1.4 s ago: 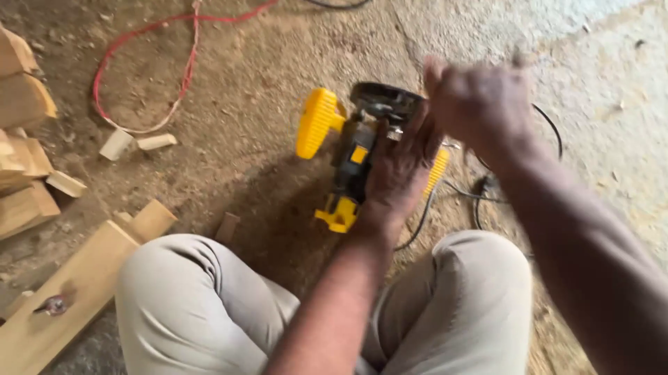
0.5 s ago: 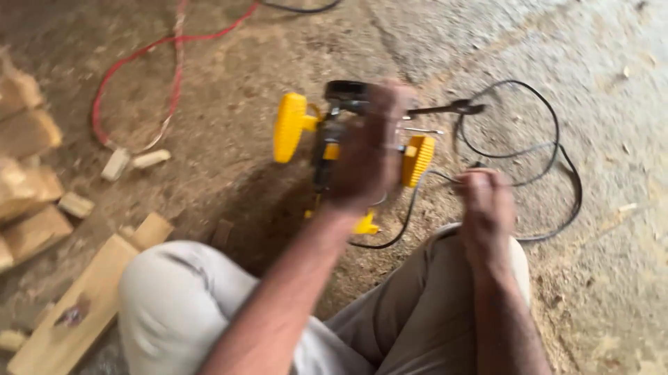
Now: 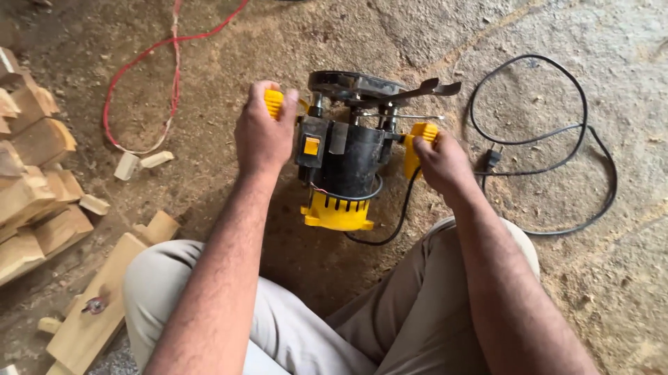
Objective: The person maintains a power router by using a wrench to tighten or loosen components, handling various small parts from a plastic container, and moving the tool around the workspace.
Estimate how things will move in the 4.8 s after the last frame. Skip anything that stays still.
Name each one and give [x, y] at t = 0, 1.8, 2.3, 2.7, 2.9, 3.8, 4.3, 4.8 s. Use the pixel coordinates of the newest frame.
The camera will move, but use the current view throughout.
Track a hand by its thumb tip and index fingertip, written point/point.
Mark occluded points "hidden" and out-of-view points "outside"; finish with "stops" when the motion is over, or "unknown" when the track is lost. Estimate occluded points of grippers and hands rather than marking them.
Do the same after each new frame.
yellow and black power router: [348, 152] [298, 200] [298, 200] [298, 200] [298, 200] [313, 188] [320, 182] [322, 182]
wooden plank with tenon ends: hidden hidden hidden hidden outside [537, 223] [509, 110] [426, 118]
left hand: [293, 92]/[275, 87] [60, 337]/[46, 334] outside unknown

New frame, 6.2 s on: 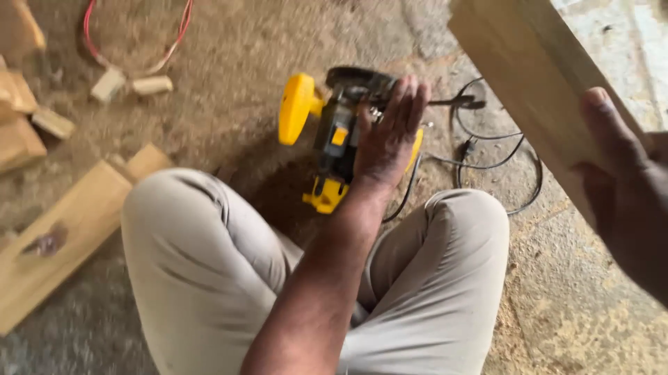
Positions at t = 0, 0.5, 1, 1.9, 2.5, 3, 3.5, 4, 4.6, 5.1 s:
yellow and black power router: [350, 138] [346, 139] [353, 134] [355, 135] [354, 138] [355, 133] [357, 135] [367, 128] [354, 144] [334, 156]
large black open-end wrench: [438, 103] [438, 103] [438, 103] [438, 103] [438, 103] [438, 103] [438, 103] [438, 103] [438, 103] [399, 101]
wooden plank with tenon ends: [548, 94] [514, 96] [592, 145] [517, 104] [553, 110] [545, 110] [554, 124] [509, 222] [515, 192] [515, 192]
small silver wrench: [352, 120] [352, 120] [352, 120] [352, 120] [352, 120] [352, 120] [352, 120] [352, 120] [352, 120] [402, 106]
left hand: [403, 119]/[421, 82] [416, 128]/[423, 84] [407, 124]/[428, 87] [408, 126]/[427, 88] [408, 126]/[428, 89] [410, 125]/[434, 87] [416, 126]/[436, 89] [404, 119]/[409, 93] [336, 82]/[317, 72] [292, 109]/[275, 104]
right hand: [567, 175]/[581, 126] [569, 183]/[585, 134] [571, 204]/[592, 157] [550, 190]/[561, 138] [578, 191]/[601, 138] [584, 194]/[609, 142] [584, 203]/[616, 154] [518, 246]/[543, 226] [510, 204]/[537, 182] [422, 112]/[420, 97]

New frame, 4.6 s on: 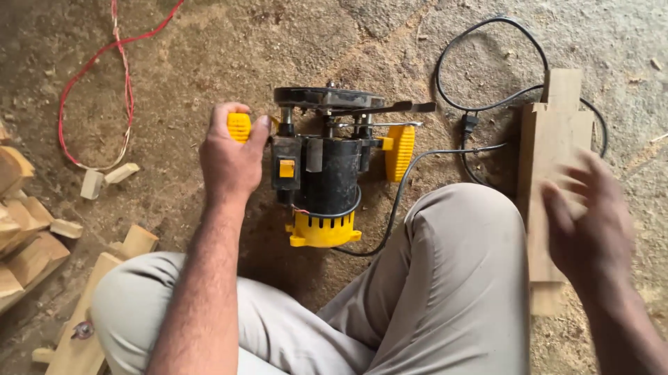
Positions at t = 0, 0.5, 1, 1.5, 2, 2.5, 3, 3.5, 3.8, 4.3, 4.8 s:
yellow and black power router: [326, 167] [318, 180] [327, 183] [334, 178] [308, 180] [308, 180] [308, 180] [308, 180] [304, 178] stops
large black open-end wrench: [378, 109] [312, 128] [239, 150] [316, 132] [372, 192] [352, 334] outside [343, 284] [231, 210] [197, 191] [243, 176]
small silver wrench: [381, 124] [337, 126] [350, 125] stops
left hand: [264, 120]/[245, 115] [243, 156]/[228, 154] [238, 157]/[229, 156] [241, 158]/[231, 157] [263, 219]/[264, 181] [264, 319]/[289, 294] outside [336, 274]/[356, 262] [294, 218]/[291, 213] [294, 212]/[286, 206] [297, 214]/[286, 206]
right hand: [533, 195]/[567, 157] [368, 120]/[362, 103] [247, 153]/[240, 145] [339, 124]/[340, 115] [428, 185]/[411, 190] [419, 320]/[415, 294] outside [425, 310]/[422, 286] [270, 208]/[270, 206] [223, 174]/[214, 166] [276, 166]/[268, 161]

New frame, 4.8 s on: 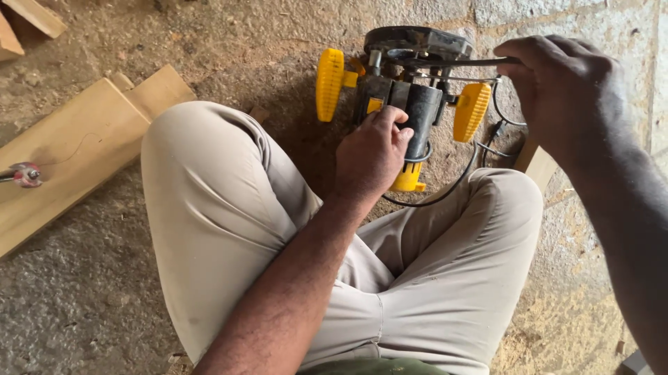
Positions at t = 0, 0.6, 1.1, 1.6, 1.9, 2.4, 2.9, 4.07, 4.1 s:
large black open-end wrench: [464, 63] [462, 63] [449, 54] [474, 57] [495, 58] [473, 130] [604, 124] [590, 130] [592, 129]
left hand: [410, 130]/[400, 119] [411, 143]/[404, 118] [411, 144]/[404, 118] [410, 147]/[403, 122] [420, 142]/[409, 117] [493, 151]/[480, 150] [445, 86]/[411, 75] [418, 69]/[413, 87] [419, 68]/[414, 86]
right hand: [501, 69]/[503, 60] [491, 70]/[496, 54] [469, 63]/[477, 45] [515, 56]/[524, 50] [551, 68]/[566, 59] [487, 195]/[488, 176] [540, 183]/[547, 167] [567, 131]/[584, 120] [569, 130]/[585, 118]

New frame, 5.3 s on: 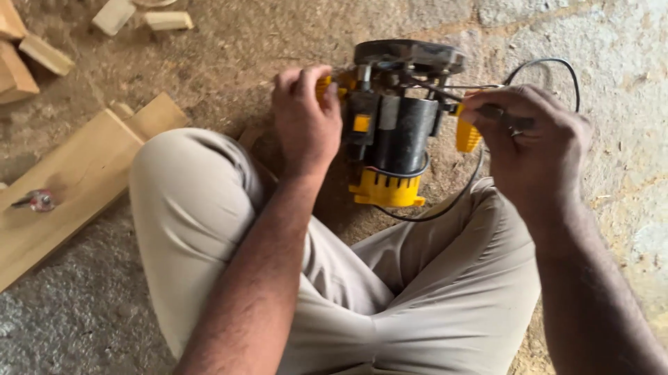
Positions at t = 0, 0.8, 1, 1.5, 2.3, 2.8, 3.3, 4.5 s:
yellow and black power router: [397, 123] [379, 124] [382, 122] [384, 121] [392, 115] [407, 114] [392, 117] [417, 119]
large black open-end wrench: [459, 99] [435, 78] [433, 67] [440, 83] [472, 87] [470, 82] [495, 89] [500, 128]
wooden plank with tenon ends: [563, 173] [563, 173] [563, 173] [563, 173] [563, 173] [563, 173] [563, 175] [546, 178]
left hand: [333, 87]/[323, 71] [332, 85]/[318, 67] [331, 85]/[318, 67] [333, 83]/[318, 63] [439, 109]/[450, 68] [442, 111]/[440, 76] [449, 107]/[454, 79] [459, 130]/[456, 122]
right hand: [476, 103]/[473, 99] [446, 82]/[445, 70] [442, 68]/[440, 62] [459, 91]/[461, 86] [476, 94]/[476, 82] [570, 148]/[611, 131] [544, 219]/[559, 212] [594, 256]/[604, 211]

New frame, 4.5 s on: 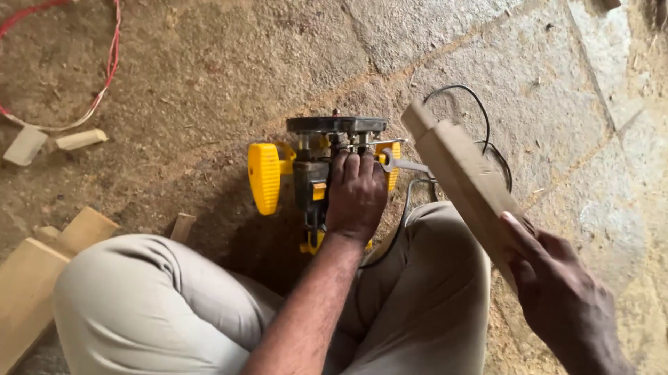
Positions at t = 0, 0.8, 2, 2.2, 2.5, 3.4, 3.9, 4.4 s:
large black open-end wrench: [409, 166] [415, 176] [443, 194] [444, 196] [450, 192] [510, 202] [628, 297] outside
wooden plank with tenon ends: [472, 193] [489, 155] stops
left hand: [376, 174]/[372, 168] [372, 172]/[373, 161] [393, 186]/[394, 176] [391, 182]/[394, 172] [393, 177]/[384, 160] [357, 180]/[356, 174] [387, 274]/[381, 267] [457, 344]/[453, 330]
right hand: [520, 263]/[516, 220] [433, 167]/[423, 158] [457, 205]/[450, 187] [458, 207]/[455, 186] [469, 192]/[474, 185] [540, 213]/[542, 213] [631, 314]/[623, 306] outside

